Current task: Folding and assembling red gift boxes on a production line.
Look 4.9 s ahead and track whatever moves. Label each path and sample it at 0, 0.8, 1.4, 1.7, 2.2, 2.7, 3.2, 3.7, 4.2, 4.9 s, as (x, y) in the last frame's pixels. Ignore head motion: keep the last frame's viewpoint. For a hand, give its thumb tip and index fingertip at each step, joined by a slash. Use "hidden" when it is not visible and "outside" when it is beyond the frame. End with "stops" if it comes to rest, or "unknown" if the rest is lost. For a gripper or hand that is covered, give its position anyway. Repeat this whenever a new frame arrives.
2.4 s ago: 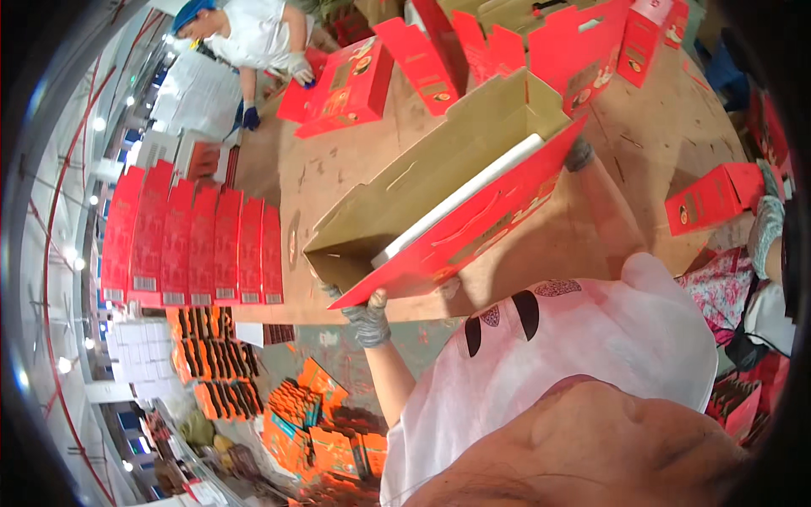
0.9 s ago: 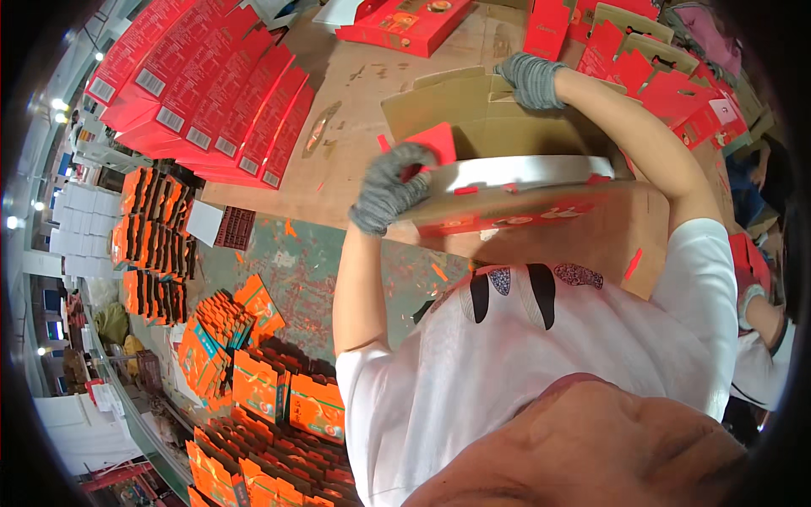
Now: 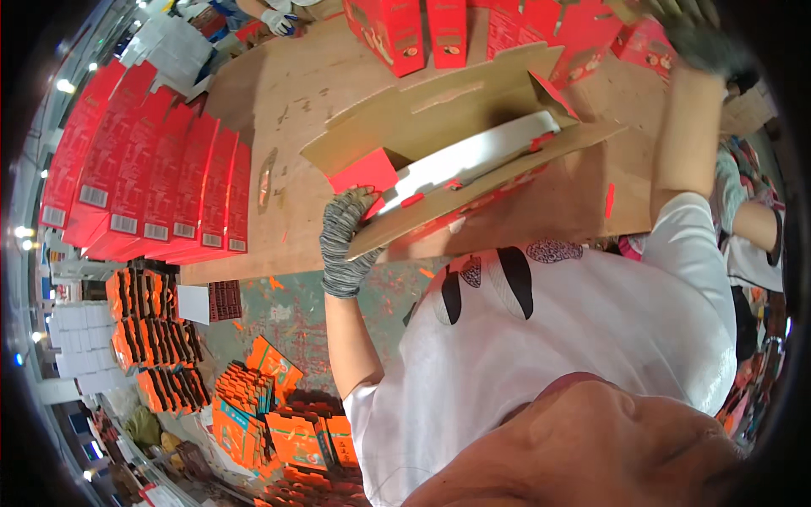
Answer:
red cardboard gift box: (456, 165) (466, 165) (460, 158) (462, 156) (466, 149) (459, 150) (458, 156) (457, 156) (446, 166) (449, 165)
left hand: (389, 226)/(370, 197) (338, 200)/(347, 199) (331, 182)/(328, 179) (390, 185)/(329, 144) (409, 195)/(376, 130) (418, 202)/(390, 145) (417, 208)/(389, 150) (416, 212)/(396, 159) (375, 207)/(341, 187) (350, 197)/(341, 187)

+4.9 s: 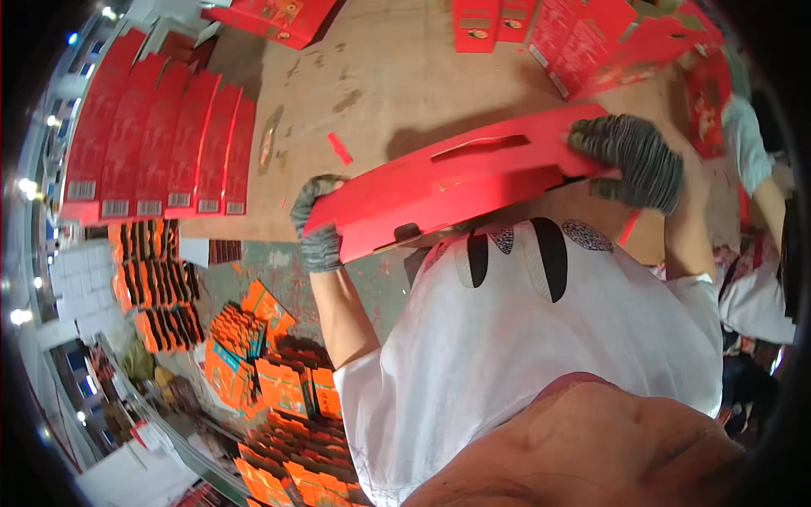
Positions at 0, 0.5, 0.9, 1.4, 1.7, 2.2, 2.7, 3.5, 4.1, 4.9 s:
red cardboard gift box: (456, 180) (470, 171) (480, 185) (467, 173) (470, 170) (475, 161) (495, 160) (536, 160) (533, 163) (536, 173)
left hand: (344, 197)/(334, 185) (424, 261)/(425, 164) (516, 170)/(513, 115) (520, 180)/(535, 144) (516, 178)/(535, 144) (524, 170)/(544, 132) (546, 165)/(560, 118) (593, 166)/(605, 125) (580, 166)/(595, 123) (606, 164)/(605, 121)
right hand: (593, 174)/(564, 129) (568, 181)/(553, 147) (563, 159)/(546, 110) (567, 162)/(553, 131) (571, 156)/(558, 133) (565, 155)/(564, 119) (588, 165)/(573, 171) (620, 148)/(602, 164) (603, 141)/(594, 165) (620, 157)/(628, 123)

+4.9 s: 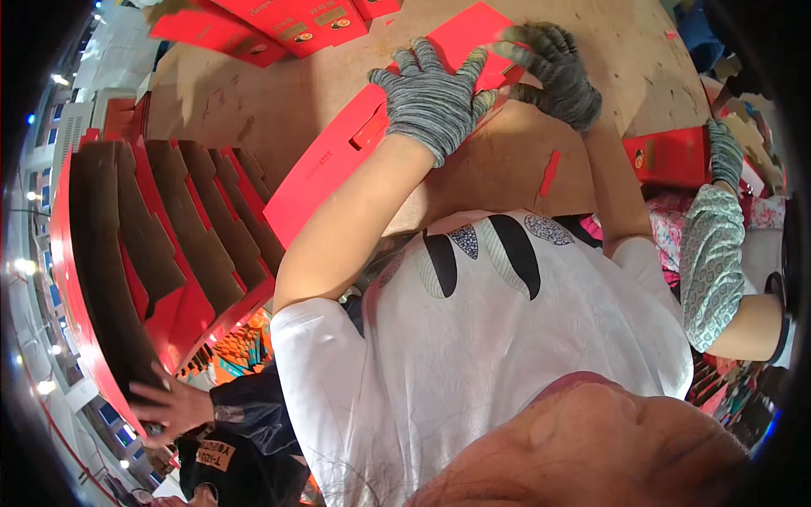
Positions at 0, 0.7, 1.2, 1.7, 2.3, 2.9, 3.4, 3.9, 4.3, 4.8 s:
red cardboard gift box: (399, 127) (396, 135) (387, 153) (407, 157) (427, 139) (443, 106) (455, 96) (455, 98) (458, 100) (448, 98)
left hand: (490, 92)/(476, 45) (469, 94)/(457, 51) (327, 258)/(295, 193) (337, 219)/(324, 177) (375, 212)/(379, 164) (409, 194)/(412, 144) (433, 187)/(434, 123) (436, 184)/(432, 115) (443, 181)/(423, 115) (438, 168)/(416, 112)
right hand: (506, 79)/(502, 37) (487, 74)/(475, 36) (465, 114)/(439, 72) (394, 188)/(343, 149) (437, 163)/(408, 132) (441, 150)/(417, 113) (457, 114)/(441, 81) (460, 162)/(469, 179) (448, 146)/(450, 161) (446, 141)/(453, 172)

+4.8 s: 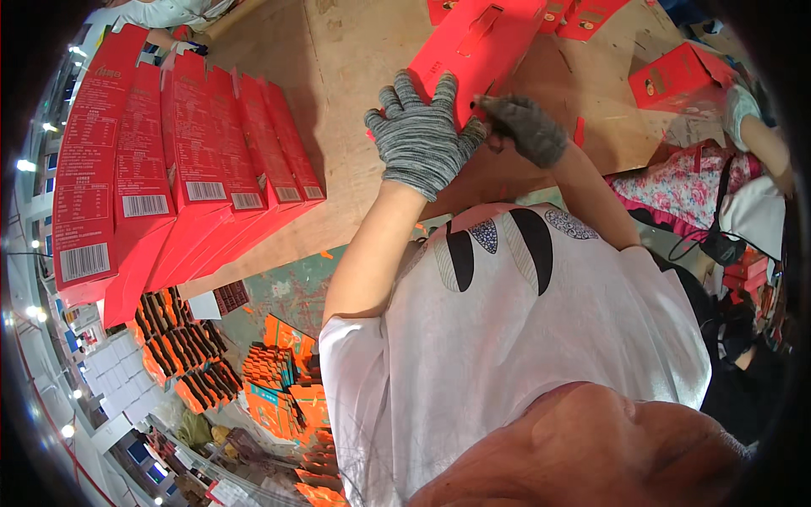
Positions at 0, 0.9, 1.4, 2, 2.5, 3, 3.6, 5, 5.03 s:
red cardboard gift box: (466, 61) (494, 45) (491, 45) (570, 74) (637, 31) (674, 6) (674, 6) hidden hidden
red cardboard gift box: (592, 15) (592, 15) (592, 15) (592, 15) (592, 15) outside (607, 40) (421, 108) (422, 108)
left hand: (470, 125)/(440, 74) (451, 120)/(428, 67) (385, 130)/(383, 105) (471, 129)/(478, 92) (560, 101)/(549, 68) (453, 173)/(450, 166) (525, 130)/(512, 95) (313, 173)/(306, 152) (309, 170)/(304, 150)
right hand: (474, 97)/(485, 127) (459, 115)/(457, 70) (395, 149)/(404, 92) (475, 161)/(488, 96) (633, 59)/(655, 37) outside (541, 87)/(548, 77) (571, 71)/(557, 55) (567, 70)/(554, 53)

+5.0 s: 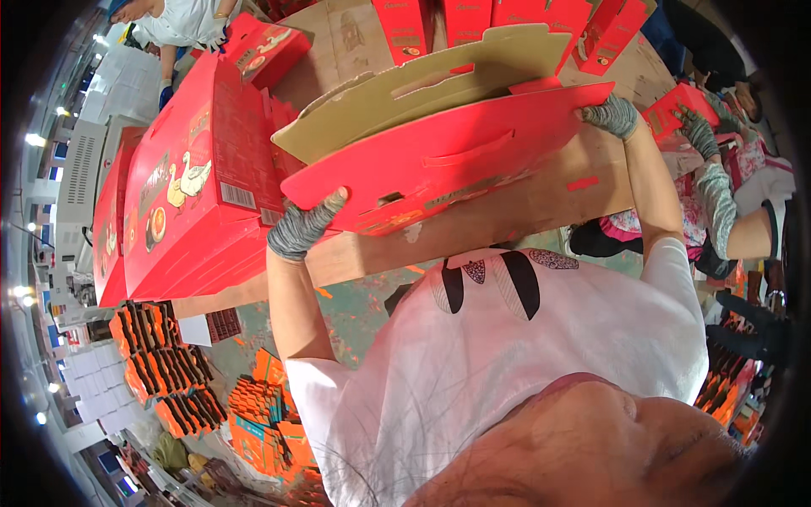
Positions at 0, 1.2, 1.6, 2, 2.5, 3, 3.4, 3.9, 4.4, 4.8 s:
red cardboard gift box: (444, 146) (449, 154) (452, 152) (450, 153) (450, 153) (439, 156) (445, 157) (456, 162) (456, 162) (445, 155)
left hand: (343, 192)/(337, 173) (390, 196)/(359, 119) (391, 195)/(362, 124) (392, 192)/(367, 129) (384, 193)/(361, 141) (341, 156)/(332, 139) (344, 156)/(333, 137) (368, 214)/(358, 149) (499, 131)/(505, 94) (484, 125)/(498, 97)
right hand: (573, 113)/(561, 98) (523, 104)/(528, 73) (506, 101)/(513, 87) (495, 96)/(505, 96) (472, 104)/(491, 108) (478, 101)/(490, 103) (511, 44)/(491, 19) (531, 167)/(516, 131) (559, 130)/(542, 97) (550, 124)/(530, 95)

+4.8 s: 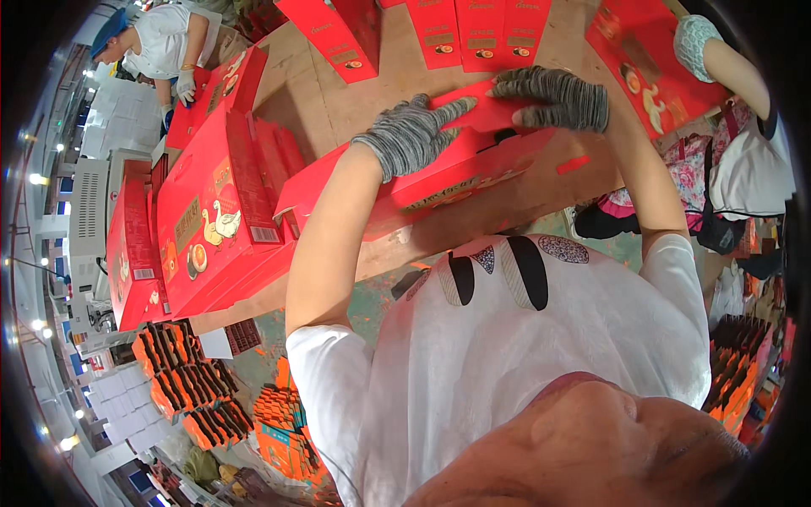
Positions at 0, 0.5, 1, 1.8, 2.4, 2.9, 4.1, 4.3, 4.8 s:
red cardboard gift box: (418, 162) (419, 161) (417, 153) (427, 158) (432, 158) (460, 142) (460, 145) (458, 135) (450, 149)
left hand: (454, 127)/(467, 96) (476, 141)/(475, 98) (479, 159)/(491, 116) (492, 153)/(497, 111) (502, 152)/(505, 98) (529, 139)/(523, 80) (531, 139)/(528, 87) (531, 126)/(527, 84) (530, 123)/(529, 87)
right hand: (522, 117)/(500, 88) (516, 128)/(495, 96) (523, 138)/(503, 106) (532, 132)/(514, 108) (554, 181)/(546, 160) (536, 108)/(528, 123) (550, 120)/(542, 135) (556, 117)/(553, 73) (539, 121)/(512, 63)

